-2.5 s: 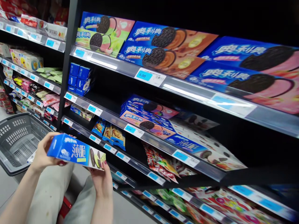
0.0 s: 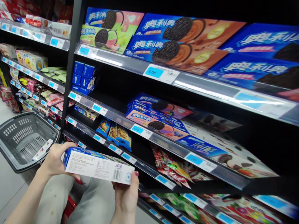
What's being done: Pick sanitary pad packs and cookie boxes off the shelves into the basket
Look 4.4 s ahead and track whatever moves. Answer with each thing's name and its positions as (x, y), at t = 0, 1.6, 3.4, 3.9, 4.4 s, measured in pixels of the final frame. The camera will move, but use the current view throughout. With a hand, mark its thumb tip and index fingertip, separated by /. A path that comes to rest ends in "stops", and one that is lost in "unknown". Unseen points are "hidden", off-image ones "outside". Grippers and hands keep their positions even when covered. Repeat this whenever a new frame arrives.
blue and white Oreo Thins box: (99, 166) (92, 170) (42, 147) (46, 147) (43, 148)
left hand: (82, 178)/(77, 147) (78, 156)/(80, 139) (38, 156)/(35, 151) (43, 154)/(44, 150) unknown
right hand: (134, 167)/(119, 167) (91, 182)/(116, 184) (85, 157)/(86, 164) (93, 114)/(95, 117) (91, 114)/(94, 116)

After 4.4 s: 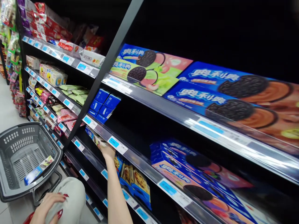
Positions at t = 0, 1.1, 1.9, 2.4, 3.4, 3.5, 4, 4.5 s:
blue and white Oreo Thins box: (96, 139) outside outside outside (99, 223) outside outside outside
right hand: (101, 141)/(104, 144) outside outside outside outside outside outside outside

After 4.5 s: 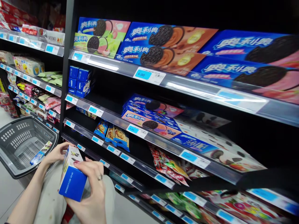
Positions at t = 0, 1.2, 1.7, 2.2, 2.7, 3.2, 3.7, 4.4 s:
blue and white Oreo Thins box: (73, 171) (91, 168) (92, 186) (91, 172) (87, 177) (91, 172) (90, 179) (95, 177)
left hand: (70, 161)/(74, 148) (58, 155)/(66, 133) (51, 176)/(58, 154) (58, 167)/(68, 139) (54, 174)/(59, 148) (59, 171)/(68, 143) (58, 176)/(63, 153) (68, 183)/(73, 159)
right hand: (68, 183)/(73, 166) (112, 193)/(118, 169) (116, 216)/(125, 186) unknown

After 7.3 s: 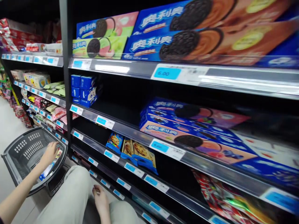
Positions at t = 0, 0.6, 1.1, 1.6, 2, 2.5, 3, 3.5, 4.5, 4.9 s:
blue and white Oreo Thins box: hidden hidden hidden (107, 200) (113, 213) outside outside outside (102, 215) (110, 221)
right hand: (95, 187)/(91, 187) (92, 184)/(91, 184) (94, 183)/(91, 182) (123, 215)/(120, 185) outside/(149, 215) outside outside outside outside outside/(160, 223)

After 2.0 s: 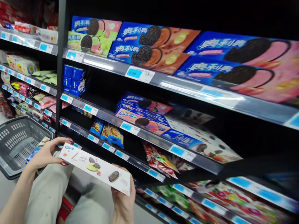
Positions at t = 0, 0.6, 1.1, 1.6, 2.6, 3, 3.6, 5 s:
blue and white Oreo Thins box: (95, 168) (94, 176) (98, 187) (96, 179) (88, 169) (93, 172) (90, 163) (92, 178)
left hand: (66, 162)/(71, 142) (61, 160)/(61, 152) (59, 170)/(64, 152) (58, 171)/(64, 147) (65, 162)/(68, 146) (60, 166)/(64, 145) (69, 148)/(69, 144) (57, 171)/(61, 149)
right hand: (113, 187)/(117, 168) (118, 197)/(121, 192) (125, 194)/(126, 184) (120, 199)/(128, 171) (91, 182)/(106, 168) (114, 178)/(122, 170) (115, 169)/(112, 165) (117, 189)/(120, 175)

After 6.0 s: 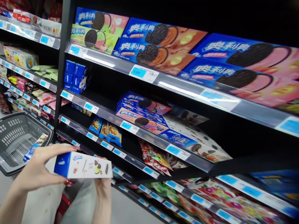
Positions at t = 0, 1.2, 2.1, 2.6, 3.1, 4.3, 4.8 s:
blue and white Oreo Thins box: (84, 166) (95, 171) (87, 169) (91, 171) (90, 168) (87, 170) (79, 172)
left hand: (73, 176)/(76, 151) (61, 168)/(62, 147) (55, 161)/(61, 136) (61, 170)/(66, 146) (69, 178)/(73, 151) (64, 158)/(68, 142) (68, 158)/(72, 146)
right hand: (96, 168)/(99, 159) (108, 186)/(129, 169) (110, 198)/(114, 169) (110, 184)/(117, 171) (113, 175)/(116, 161) (103, 186)/(115, 175) (82, 184)/(93, 173)

